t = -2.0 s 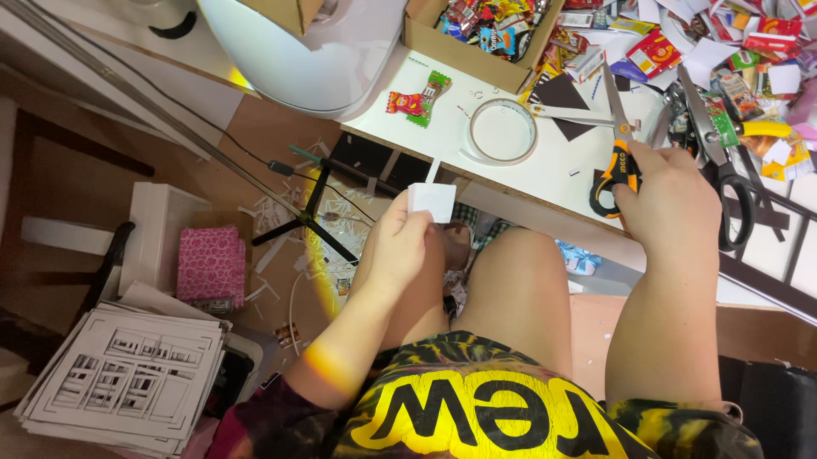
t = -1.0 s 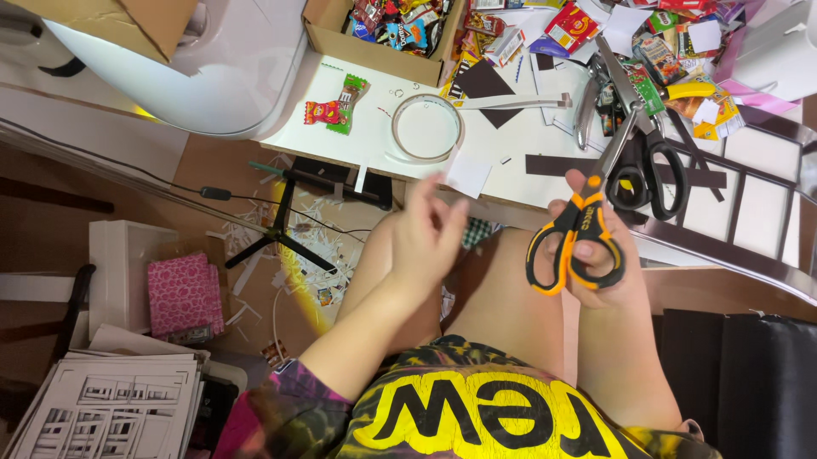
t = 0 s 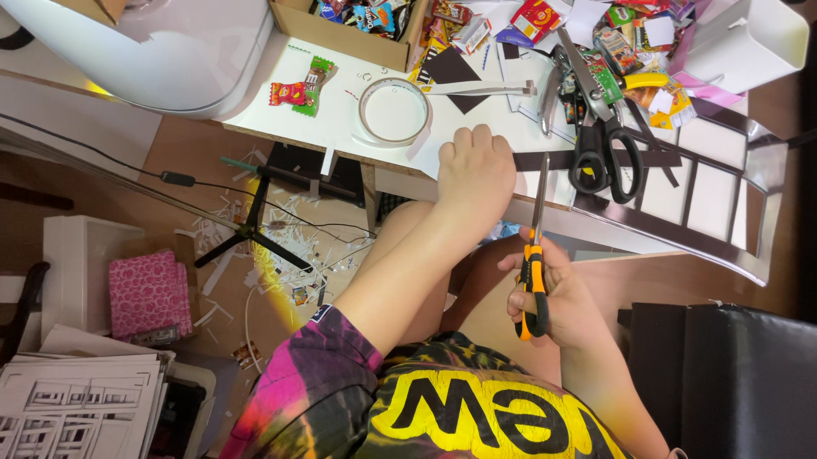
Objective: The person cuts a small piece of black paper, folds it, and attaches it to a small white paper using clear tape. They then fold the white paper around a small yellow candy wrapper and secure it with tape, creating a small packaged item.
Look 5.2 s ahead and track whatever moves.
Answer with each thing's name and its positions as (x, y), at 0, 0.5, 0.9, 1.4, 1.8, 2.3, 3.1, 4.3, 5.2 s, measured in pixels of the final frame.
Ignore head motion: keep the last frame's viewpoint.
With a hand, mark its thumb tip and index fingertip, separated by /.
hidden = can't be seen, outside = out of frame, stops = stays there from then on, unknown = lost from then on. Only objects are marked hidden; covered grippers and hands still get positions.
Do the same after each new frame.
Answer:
orange and black scissors: (534, 261) (528, 270) (533, 266) (532, 265) (531, 260) (525, 265) (511, 251) (535, 261) (520, 253)
long black strip: (581, 161) (596, 166) (602, 165) (600, 160) (602, 156) (595, 155) (593, 157) (588, 163) (587, 165)
left hand: (499, 157)/(493, 156) (492, 161)/(493, 161) (498, 166)/(500, 164) (506, 157)/(504, 137) (514, 133)/(520, 115) (512, 142)/(522, 121) (489, 137)/(500, 130) (498, 192)/(495, 177) (502, 196)/(498, 180)
right hand: (508, 300)/(521, 232) (513, 312)/(517, 243) (541, 317)/(525, 243) (548, 319)/(522, 243) (545, 314)/(521, 243) (534, 313)/(520, 246) (532, 281)/(491, 234) (543, 305)/(530, 243) (512, 293)/(505, 233)

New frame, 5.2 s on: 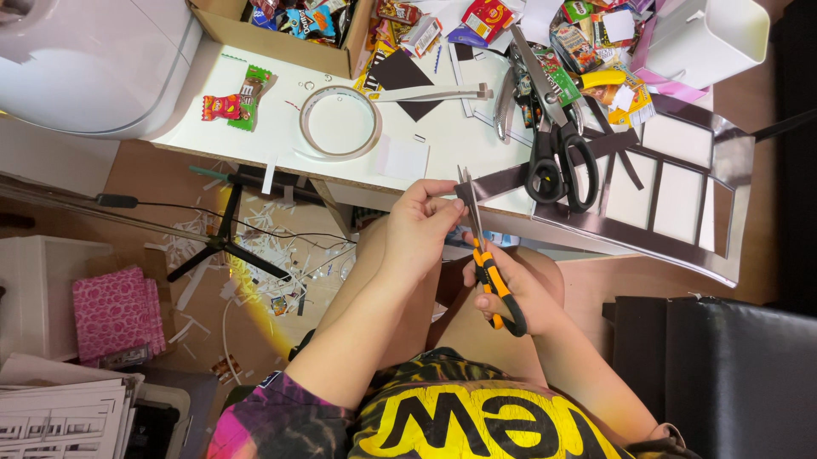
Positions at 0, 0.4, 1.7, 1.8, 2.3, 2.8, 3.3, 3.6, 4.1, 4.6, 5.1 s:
orange and black scissors: (484, 260) (484, 257) (479, 252) (478, 252) (479, 251) (479, 252) (480, 253) (477, 254) (475, 270) (467, 289) (468, 298)
long black strip: (546, 167) (548, 164) (540, 164) (539, 163) (542, 163) (548, 163) (550, 160) (549, 157) (527, 170) stops
small black square piece: hidden hidden hidden hidden hidden hidden hidden hidden (443, 200) (425, 205) (432, 226)
left hand: (461, 203)/(457, 186) (463, 205)/(459, 186) (463, 208)/(459, 190) (462, 208)/(458, 191) (459, 209)/(456, 191) (457, 206)/(455, 189) (458, 207)/(458, 190) (460, 206)/(459, 189) (438, 206)/(442, 199) (415, 209)/(415, 199) (432, 237)/(429, 224)
right hand: (475, 304)/(469, 240) (480, 303)/(473, 240) (472, 294)/(460, 246) (470, 295)/(460, 246) (479, 296)/(464, 255) (466, 290)/(459, 262) (464, 291)/(459, 264) (463, 291)/(458, 263) (483, 328)/(452, 270) (479, 342)/(446, 285) (464, 342)/(445, 289)

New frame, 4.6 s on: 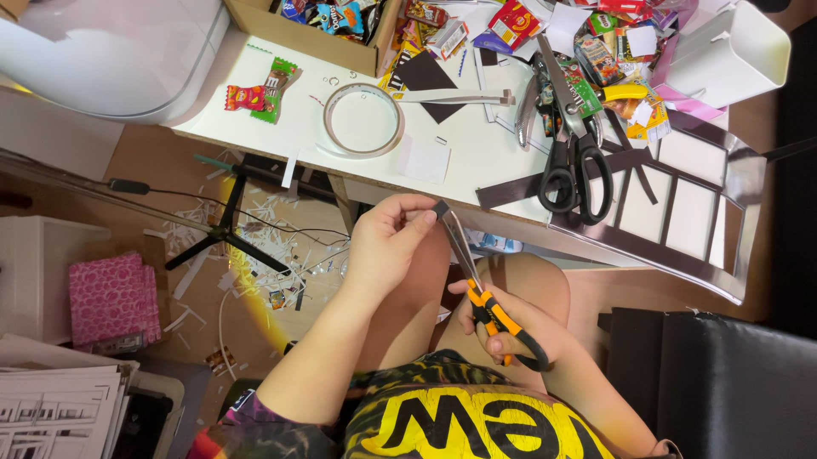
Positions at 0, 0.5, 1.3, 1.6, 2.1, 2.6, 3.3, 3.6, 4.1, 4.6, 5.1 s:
orange and black scissors: (480, 296) (479, 304) (485, 317) (487, 318) (483, 319) (472, 299) (505, 208) (506, 139) stops
small black square piece: (440, 209) (447, 231) (461, 252) (462, 251) (460, 254) (453, 240) (417, 192) (430, 194) (436, 194) (426, 162) (426, 160)
left hand: (430, 213)/(431, 203) (447, 242)/(444, 228) (459, 259)/(474, 230) (459, 263)/(475, 234) (456, 263)/(468, 243) (447, 244)/(459, 224) (356, 194)/(408, 177) (350, 201)/(409, 177) (359, 202)/(407, 171) (358, 204)/(403, 179) (372, 203)/(410, 185)
right hand: (490, 349)/(456, 291) (472, 349)/(454, 294) (502, 379)/(454, 305) (492, 377)/(455, 307) (494, 382)/(452, 309) (459, 345)/(456, 314) (492, 265)/(502, 190) (501, 182)/(509, 143) (440, 196)/(439, 182) (435, 154)/(432, 155) (436, 150)/(432, 149)

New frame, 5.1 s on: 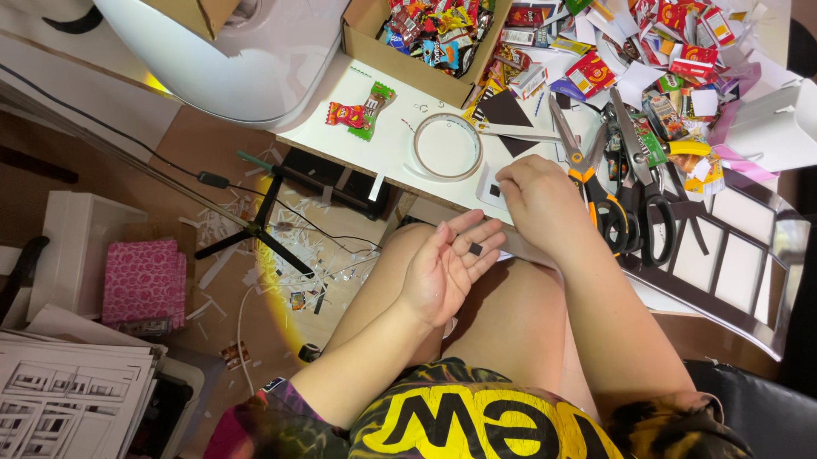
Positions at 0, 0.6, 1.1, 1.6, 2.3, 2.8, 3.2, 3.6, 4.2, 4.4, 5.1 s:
small black square piece: (495, 190) (491, 191) (526, 196) (529, 233) (524, 278) (513, 281) (512, 279) (488, 271) (453, 260) stops
small black square piece: (475, 249) (464, 245) hidden hidden (460, 188) stops
left hand: (443, 224)/(479, 211) (471, 249)/(471, 219) (483, 203)/(481, 173) (476, 193)/(469, 176) (523, 280)/(529, 272) (508, 289)/(515, 279) (510, 290)/(510, 274) (479, 278)/(484, 261) (442, 278)/(448, 255) stops
right hand: (507, 182)/(502, 180) (497, 198)/(494, 187) (536, 193)/(527, 188) (539, 230)/(532, 225) (523, 274)/(527, 264) (512, 279)/(516, 270) (518, 272)/(506, 263) (492, 270)/(492, 258) (454, 263)/(452, 252) (450, 259)/(446, 250) (456, 260)/(454, 258)

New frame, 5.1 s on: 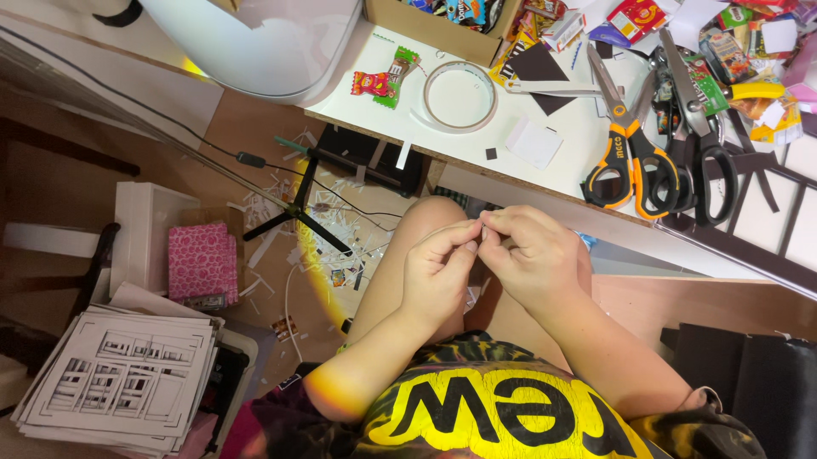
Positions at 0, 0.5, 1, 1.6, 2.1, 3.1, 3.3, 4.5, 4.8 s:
left hand: (474, 244)/(480, 224) (490, 224)/(494, 214) (471, 232)/(475, 224) (472, 219)/(478, 211) (474, 224)/(477, 213) (476, 226)/(483, 220) (480, 232)/(487, 223) (474, 219)/(479, 215) (476, 224)/(481, 219)
right hand: (487, 226)/(485, 224) (512, 226)/(507, 212) (481, 231)/(482, 236) (502, 220)/(489, 215) (487, 224)/(484, 219) (494, 227)/(487, 224) (490, 228)/(488, 223) (488, 228)/(488, 216) (497, 224)/(488, 221)

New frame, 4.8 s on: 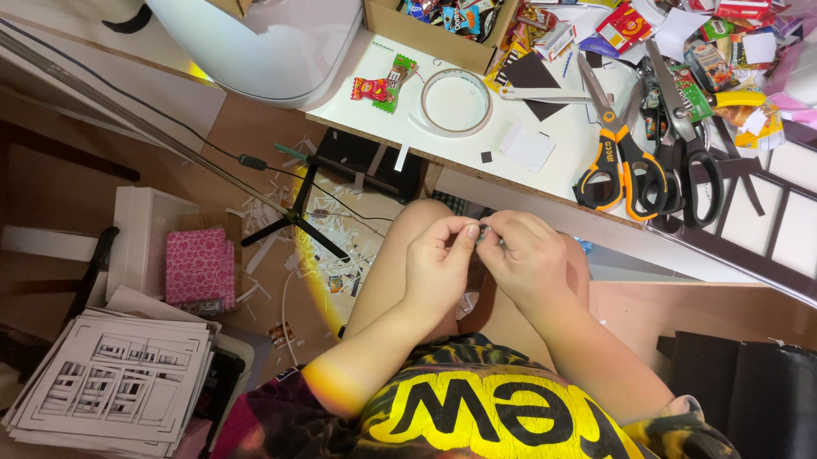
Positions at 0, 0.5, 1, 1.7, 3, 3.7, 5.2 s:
small black square piece: (481, 228) (471, 214) (446, 205) (424, 192) (485, 229) (478, 226) (501, 239)
roll of tape: (456, 103) (456, 103) (456, 103) (456, 106) (502, 218) (562, 192) (551, 194)
left hand: (472, 225)/(477, 221) (460, 215)/(469, 214) (435, 206)/(444, 205) (420, 198)/(426, 193) (475, 228)/(483, 228) (469, 222)/(474, 220) (503, 242)/(499, 235)
right hand: (492, 226)/(483, 223) (508, 221)/(486, 219) (492, 215)/(488, 209) (456, 135)/(458, 129) (533, 221)/(511, 218) (522, 231)/(537, 216) (510, 232)/(529, 217)

